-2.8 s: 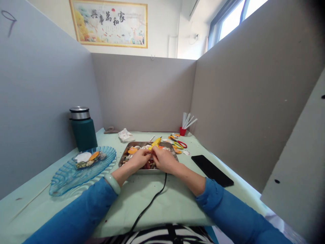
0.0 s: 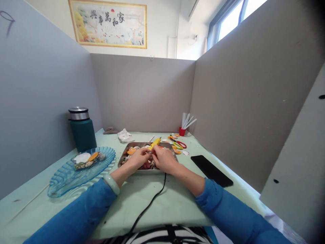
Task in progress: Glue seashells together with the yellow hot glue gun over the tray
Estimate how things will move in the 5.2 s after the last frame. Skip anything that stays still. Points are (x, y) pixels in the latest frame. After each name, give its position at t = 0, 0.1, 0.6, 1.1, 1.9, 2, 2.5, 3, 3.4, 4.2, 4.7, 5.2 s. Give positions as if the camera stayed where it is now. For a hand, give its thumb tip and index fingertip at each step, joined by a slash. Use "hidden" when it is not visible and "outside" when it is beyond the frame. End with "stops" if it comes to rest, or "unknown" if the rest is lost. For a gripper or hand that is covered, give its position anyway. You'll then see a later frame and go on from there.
yellow hot glue gun: (155, 144) (155, 144) (155, 144) (155, 144) (155, 144) (155, 144) (155, 144) (155, 144) (155, 144) (155, 147) (161, 135) (164, 142)
small seashell piece: (151, 152) (151, 152) (151, 152) (151, 152) (151, 152) (151, 152) (151, 152) (151, 152) (150, 151) (146, 147) stops
left hand: (153, 155)/(154, 155) (153, 155)/(153, 155) (153, 156)/(154, 156) (153, 156)/(153, 157) (154, 154)/(153, 156) (153, 154)/(153, 157) (153, 156)/(153, 157) (153, 155)/(153, 157) (152, 154)/(154, 155) (148, 148)/(149, 147) stops
right hand: (154, 155)/(153, 154) (154, 154)/(154, 154) (154, 155)/(153, 154) (154, 156)/(152, 155) (153, 155)/(152, 154) (153, 155)/(152, 154) (154, 155)/(153, 154) (154, 154)/(153, 153) (154, 151)/(153, 151) (157, 154)/(159, 148) (159, 143)/(160, 144) (160, 150)/(161, 153)

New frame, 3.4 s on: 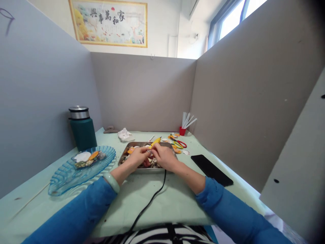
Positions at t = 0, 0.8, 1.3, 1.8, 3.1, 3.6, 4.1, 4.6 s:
yellow hot glue gun: (156, 142) (155, 146) (161, 134) (164, 141) (164, 144) stops
left hand: (152, 154)/(154, 154) (148, 147)/(149, 146) stops
right hand: (154, 150)/(153, 151) (157, 153)/(160, 147) (159, 142)/(160, 143) (160, 150)/(161, 152) (160, 152)/(163, 155) (161, 152)/(163, 155) stops

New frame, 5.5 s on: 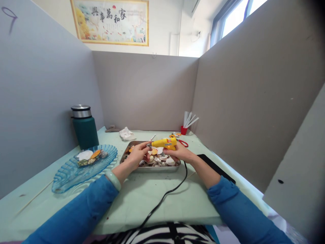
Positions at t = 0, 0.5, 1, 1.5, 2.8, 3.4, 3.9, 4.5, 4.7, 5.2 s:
yellow hot glue gun: (167, 143) (167, 144) (166, 143) (167, 143) (167, 144) (167, 144) (166, 143) (161, 143) (159, 146) (158, 143)
left hand: (152, 148)/(153, 143) (150, 147)/(151, 142) (153, 148)/(153, 143) (151, 146)/(151, 142) (151, 149)/(153, 144) (150, 148)/(152, 143) (153, 149)/(154, 145) (153, 147)/(152, 148) (154, 147)/(153, 149) (155, 148)/(155, 149)
right hand: (164, 152)/(166, 153) (164, 153)/(166, 153) (164, 153)/(166, 154) (164, 153)/(166, 153) (164, 153)/(166, 153) (164, 153)/(166, 153) (163, 152)/(165, 153) (165, 148)/(163, 143) (162, 151)/(163, 145) (157, 149)/(158, 150)

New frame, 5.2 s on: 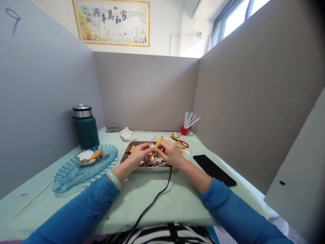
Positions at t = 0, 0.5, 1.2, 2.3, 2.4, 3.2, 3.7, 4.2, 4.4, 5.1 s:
small seashell piece: (153, 147) (154, 148) (155, 150) (155, 151) (155, 151) (154, 149) (154, 150) (152, 148) (144, 144) hidden
left hand: (156, 148)/(156, 149) (157, 150)/(157, 148) (158, 150)/(158, 151) (157, 153)/(158, 152) (158, 153)/(157, 153) (157, 151)/(157, 147) (157, 151)/(158, 149) (156, 150)/(157, 148) (146, 147)/(146, 143) (104, 142)/(106, 141)

